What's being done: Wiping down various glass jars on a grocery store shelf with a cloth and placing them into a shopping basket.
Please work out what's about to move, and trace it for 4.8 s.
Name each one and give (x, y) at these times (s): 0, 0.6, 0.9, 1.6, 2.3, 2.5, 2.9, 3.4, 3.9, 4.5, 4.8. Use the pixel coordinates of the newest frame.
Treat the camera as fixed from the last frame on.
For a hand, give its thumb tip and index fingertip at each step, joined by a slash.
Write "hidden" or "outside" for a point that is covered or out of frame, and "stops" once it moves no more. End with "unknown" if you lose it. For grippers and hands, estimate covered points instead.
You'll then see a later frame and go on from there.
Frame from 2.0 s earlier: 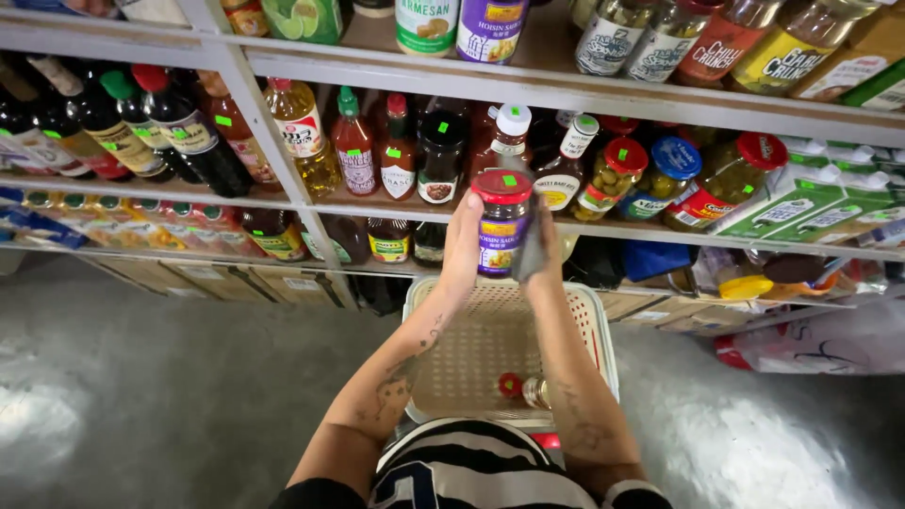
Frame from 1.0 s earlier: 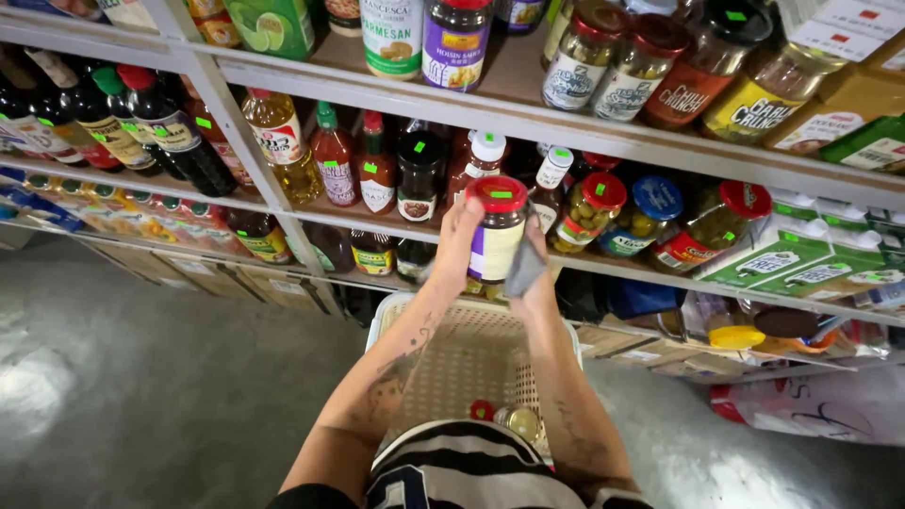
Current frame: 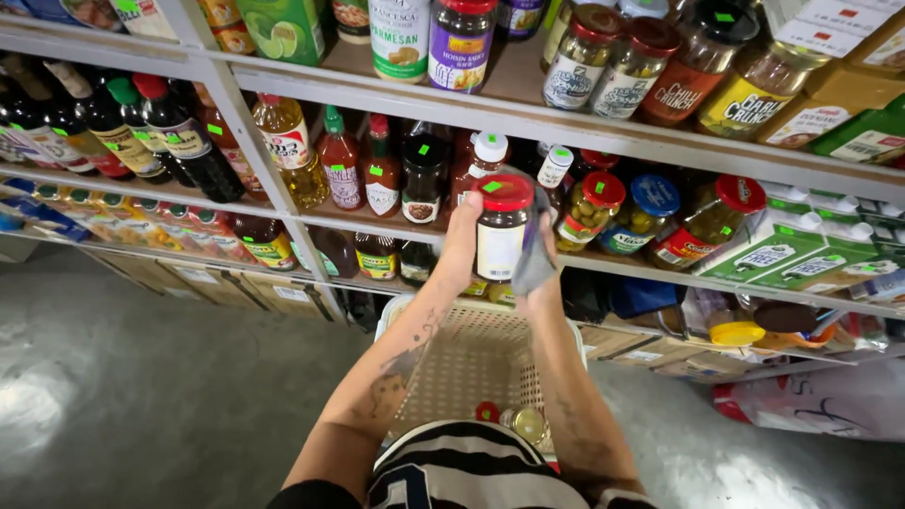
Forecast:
hoisin sauce jar with red lid and purple label: (502, 228) (513, 229) (497, 218) (512, 213) (486, 206) (500, 224) (553, 163) (539, 39) (541, 37) (530, 11) (525, 9)
gray cloth: (536, 257) (553, 235) (520, 273) (501, 267) (504, 263) (545, 231) (521, 239) hidden hidden (536, 158) (535, 162)
left hand: (480, 197)/(500, 187) (493, 211)/(497, 190) (467, 203)/(486, 188) (501, 210)/(484, 174) (488, 206)/(471, 171) (501, 214)/(482, 176) (568, 199)/(530, 96) (532, 100)/(496, 39) (535, 94)/(499, 53) (554, 54)/(510, 40) (559, 47)/(518, 43)
right hand: (546, 219)/(518, 198) (563, 199)/(535, 180) (540, 243)/(539, 209) (549, 231)/(525, 212) (534, 240)/(515, 220) (547, 222)/(568, 186) (516, 199)/(565, 145) (511, 79)/(583, 32) (551, 78)/(575, 61) (531, 78)/(547, 66) (534, 70)/(554, 56)

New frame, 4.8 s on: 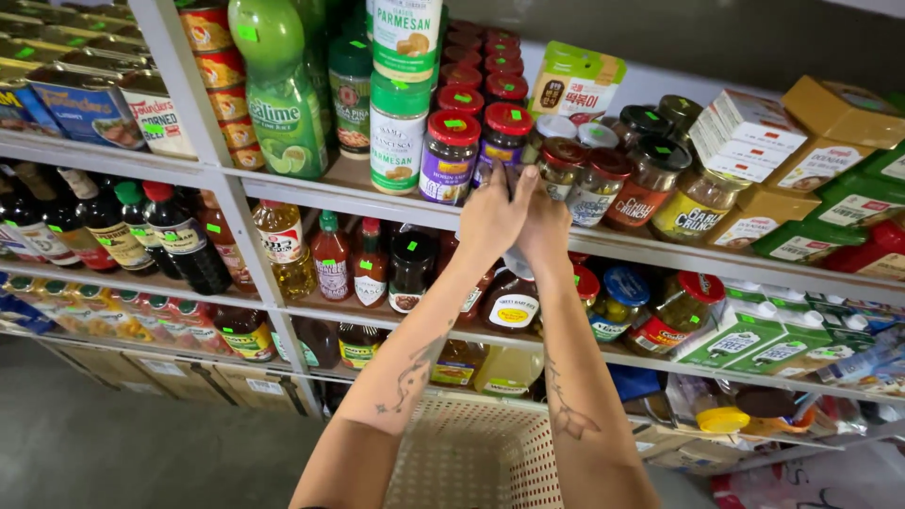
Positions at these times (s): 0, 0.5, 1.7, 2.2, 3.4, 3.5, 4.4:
gray cloth: (516, 263) (514, 258) (515, 386) outside hidden hidden outside
left hand: (532, 173)/(497, 165) (521, 159)/(503, 168) (527, 382)/(522, 350) outside outside outside outside/(471, 494)
right hand: (511, 187)/(527, 175) (501, 195)/(524, 173) (515, 370)/(518, 355) outside/(504, 497) (496, 490)/(501, 466) (501, 500)/(504, 492) outside/(511, 493)

